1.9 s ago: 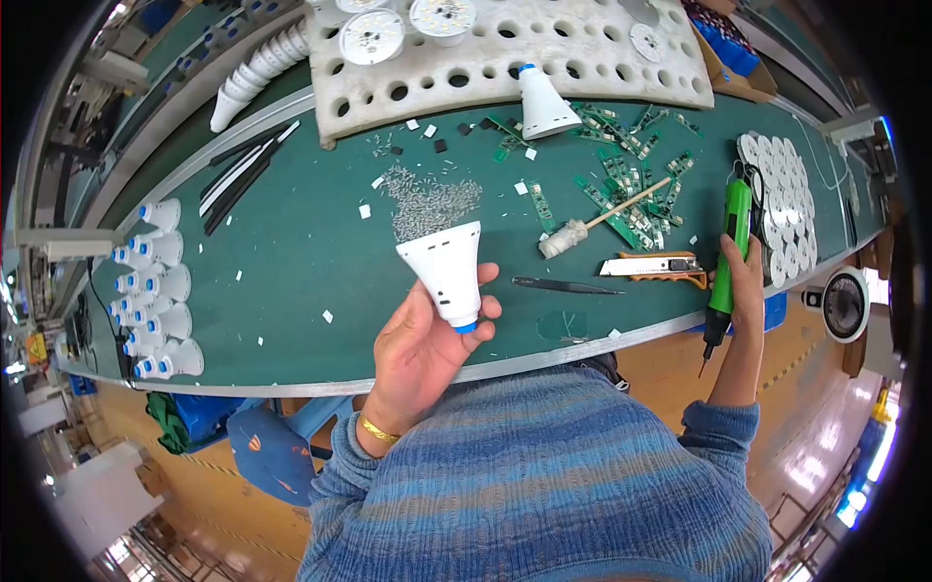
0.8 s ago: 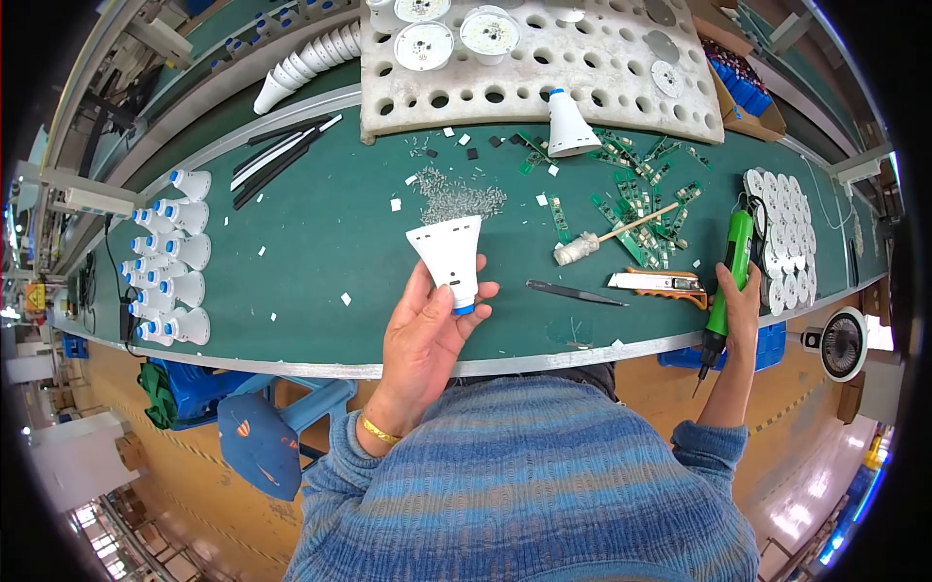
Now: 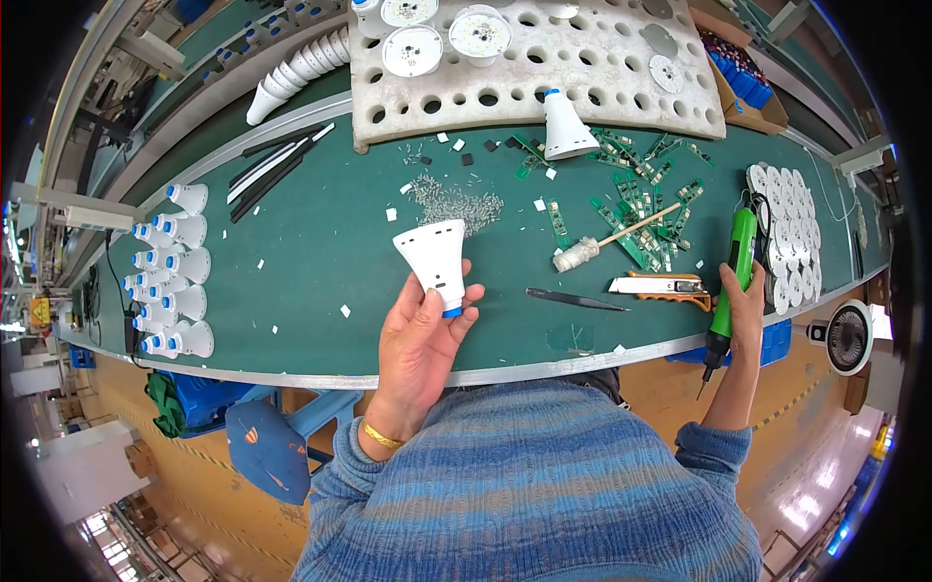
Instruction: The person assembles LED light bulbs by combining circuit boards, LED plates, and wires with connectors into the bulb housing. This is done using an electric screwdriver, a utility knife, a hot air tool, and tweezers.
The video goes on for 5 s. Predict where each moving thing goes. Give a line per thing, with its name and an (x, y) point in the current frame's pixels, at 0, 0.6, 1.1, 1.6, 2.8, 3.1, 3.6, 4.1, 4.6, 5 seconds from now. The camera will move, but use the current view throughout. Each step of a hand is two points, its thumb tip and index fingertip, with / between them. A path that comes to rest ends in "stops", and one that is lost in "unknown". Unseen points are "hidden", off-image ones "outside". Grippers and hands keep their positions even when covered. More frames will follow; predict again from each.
white bulb with blue cap: (437, 263) (436, 262) (422, 241) (383, 239) (219, 306) (196, 300) (205, 293) stops
green electric screwdriver: (734, 282) (734, 281) (737, 282) (733, 280) (739, 276) (729, 277) (743, 250) (737, 249) (737, 258) (741, 244)
left hand: (432, 289)/(441, 252) (426, 283)/(440, 245) (386, 268)/(403, 236) (344, 271)/(363, 239) (210, 308)/(191, 304) (179, 292)/(153, 289) (248, 214)/(227, 196) (355, 116)/(342, 95) (283, 99)/(246, 81) (279, 104)/(262, 73)
right hand: (724, 265)/(742, 257) (723, 265)/(741, 258) (726, 266)/(741, 259) (728, 263)/(741, 257) (732, 268)/(746, 257) (717, 270)/(746, 254) (733, 250)/(763, 233) (730, 262)/(758, 235) (760, 254)/(757, 246) (758, 243)/(757, 234)

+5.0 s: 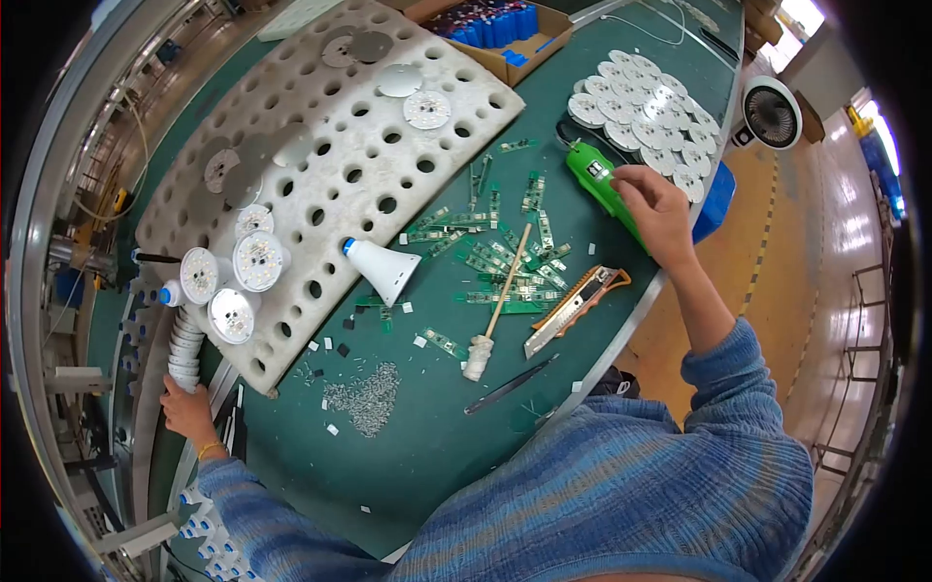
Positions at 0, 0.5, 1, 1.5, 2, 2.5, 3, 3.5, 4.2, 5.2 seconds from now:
empty white bulb housing: hidden (179, 432) (364, 477) (382, 468) (346, 468) (340, 471) (346, 479) (351, 482) (356, 483) (358, 484)
orange utility knife: (577, 308) (563, 317) (570, 308) (519, 398) (491, 456) (494, 473) (497, 474) (498, 476) (503, 482) (509, 490)
left hand: (194, 388)/(163, 375) (193, 430)/(156, 420) (314, 505)/(356, 425) (322, 483)/(382, 422) (296, 511)/(340, 432) (300, 516)/(328, 419) (311, 528)/(321, 425) (310, 531)/(323, 429) (313, 533)/(334, 433) (318, 527)/(340, 434)
right hand: (624, 185)/(617, 176) (584, 328)/(578, 304) (577, 322)/(567, 302) (486, 420)/(498, 412) (421, 471)/(428, 470) (416, 485)/(418, 485) (420, 480)/(429, 484) (422, 483)/(420, 483) (420, 489)/(432, 495) (429, 492)/(433, 499)

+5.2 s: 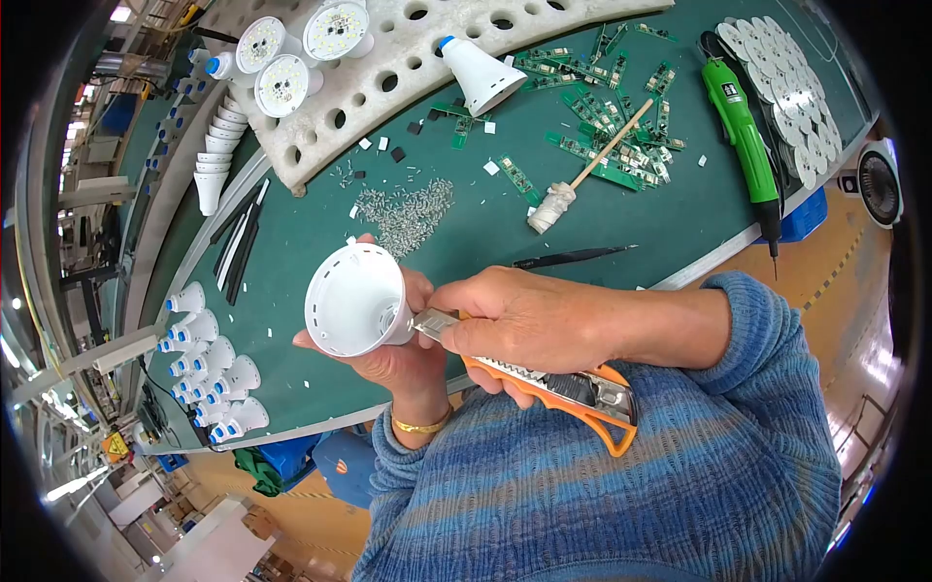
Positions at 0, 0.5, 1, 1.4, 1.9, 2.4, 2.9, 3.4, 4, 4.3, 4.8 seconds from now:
empty white bulb housing: (360, 303) (358, 305) (352, 301) (351, 299) (355, 301) (354, 305) (344, 293) (365, 297) (390, 292) stops
orange utility knife: (533, 377) (531, 385) (526, 377) (522, 374) (523, 376) (525, 381) (535, 343) hidden hidden hidden hidden
left hand: (287, 345)/(362, 236) (284, 347)/(359, 236) (281, 345)/(357, 233) (281, 342)/(357, 233) (286, 342)/(356, 236) (285, 350)/(355, 237) (286, 331)/(340, 243) (296, 300)/(383, 240) (327, 282)/(408, 256) (324, 280)/(403, 251) (316, 284)/(388, 246)
right hand: (449, 337)/(445, 353) (450, 346)/(447, 360) (439, 330)/(439, 347) (453, 331)/(463, 356) (453, 334)/(471, 360) (435, 340)/(435, 358) (457, 300)/(436, 321) (486, 327)/(467, 305) (490, 327)/(479, 306) (507, 321)/(504, 307) (513, 321)/(503, 303)

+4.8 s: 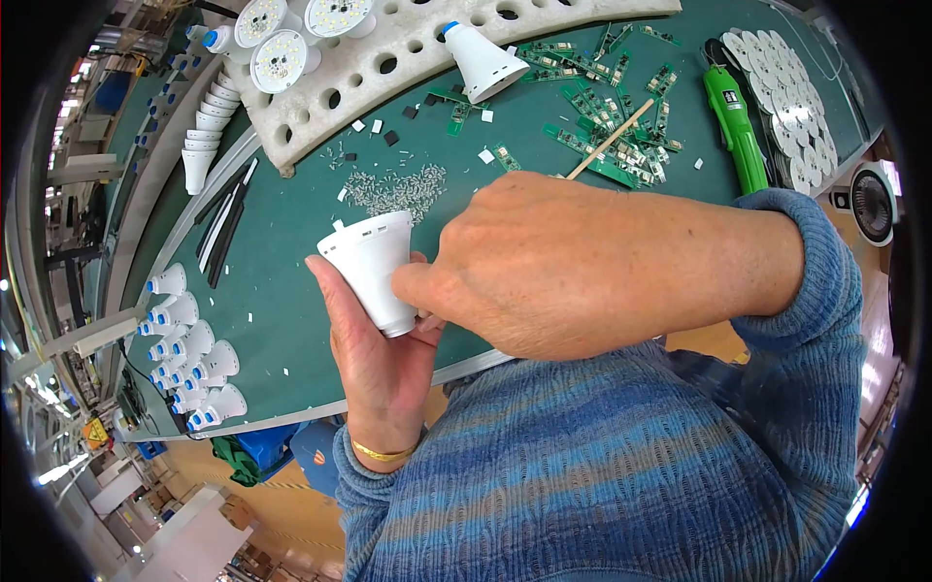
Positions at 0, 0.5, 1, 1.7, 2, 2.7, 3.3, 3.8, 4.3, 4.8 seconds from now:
empty white bulb housing: (374, 271) (377, 273) (378, 275) (376, 277) (369, 276) (365, 275) (365, 276) (351, 277) (356, 276) (377, 265)
orange utility knife: hidden hidden hidden hidden hidden hidden hidden (531, 262) (450, 297) (600, 270)
left hand: (301, 265)/(378, 228) (307, 265)/(385, 233) (307, 265)/(387, 235) (304, 266)/(381, 235) (297, 268)/(377, 235) (289, 270)/(368, 232) (290, 273)/(364, 233) (275, 284)/(344, 233) (288, 274)/(374, 212) (313, 258)/(403, 207)
right hand: (507, 310)/(497, 291) (501, 314)/(491, 295) (494, 316)/(490, 299) (494, 314)/(494, 300) (490, 313)/(492, 299) (501, 317)/(495, 299) (465, 322)/(481, 297) (468, 313)/(427, 283) (471, 318)/(473, 291) (565, 276)/(568, 267)

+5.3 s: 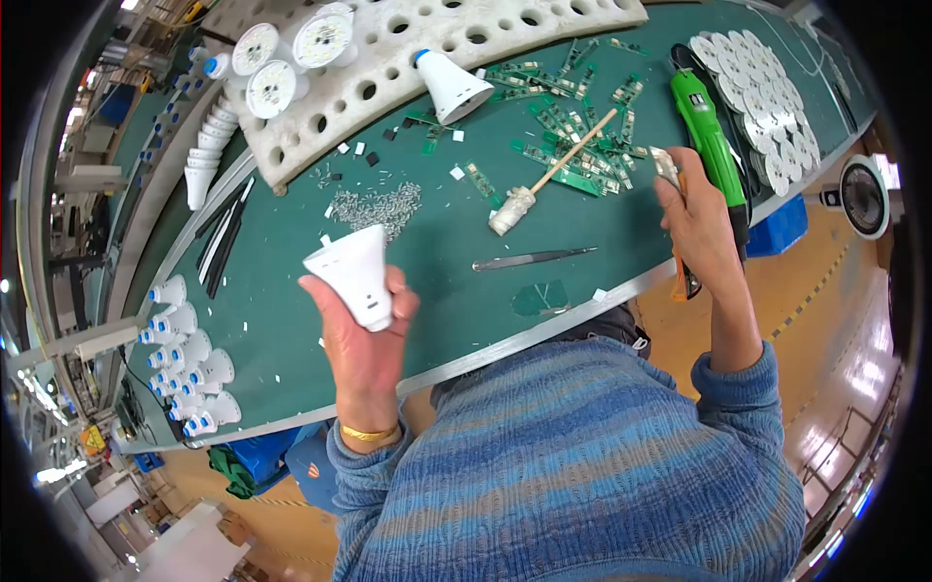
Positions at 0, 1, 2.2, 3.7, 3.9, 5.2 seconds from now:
empty white bulb housing: (355, 275) (378, 280) (391, 256) (447, 300) (450, 305) (455, 304)
blue battery with wire connector: hidden hidden hidden outside outside (594, 241)
left hand: (297, 276)/(376, 237) (330, 299)/(395, 248) (356, 285)/(407, 232) (449, 317)/(439, 286) (443, 308)/(439, 283) (511, 160)/(516, 137)
right hand: (659, 187)/(665, 164) (492, 340)/(495, 333) (453, 262)/(462, 244) outside outside (563, 248)/(553, 250)

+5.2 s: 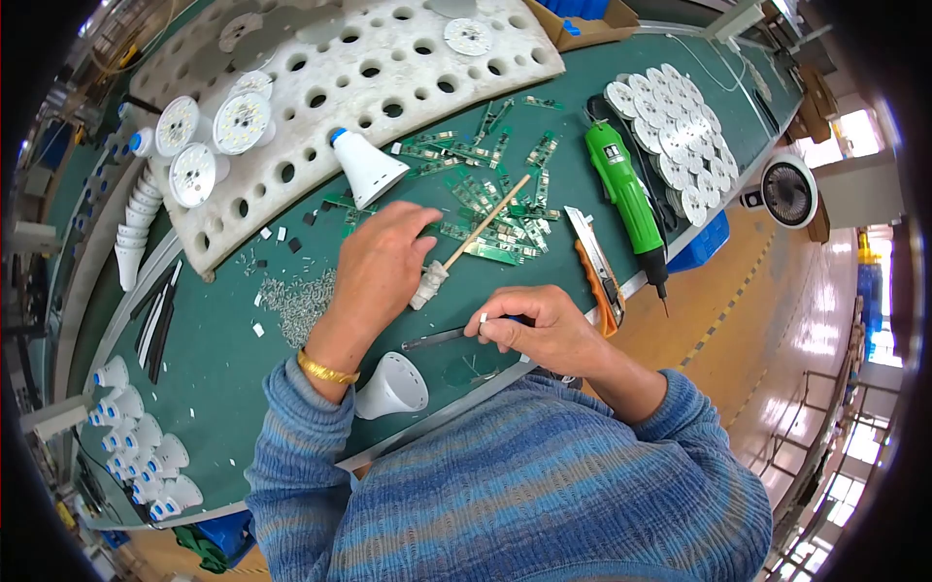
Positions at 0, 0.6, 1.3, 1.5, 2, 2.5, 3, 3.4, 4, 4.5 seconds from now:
blue battery with wire connector: (515, 319) (508, 303) (396, 346) (395, 349) (420, 334) (446, 317) (451, 310) (436, 333) (415, 368) (415, 374)
small green circuit board: hidden (407, 245) (342, 370) (339, 372) (343, 394) (348, 403) (360, 405) (356, 391) (379, 414) (379, 413)
left hand: (430, 244)/(434, 220) (399, 271)/(387, 242) (353, 405)/(331, 347) (345, 405)/(334, 350) (326, 371)/(345, 368) (330, 379)/(346, 391) (342, 378)/(358, 390) (339, 373)/(354, 382) (370, 408)/(374, 408) (376, 404)/(376, 407)
right hand: (486, 330)/(477, 331) (477, 311)/(470, 305) (355, 367)/(360, 357) (357, 368)/(363, 356) (373, 383)/(365, 374) (381, 391)/(383, 386) (393, 400)/(398, 385) (370, 387)/(374, 371) (382, 408)/(378, 384) (381, 410)/(383, 392)

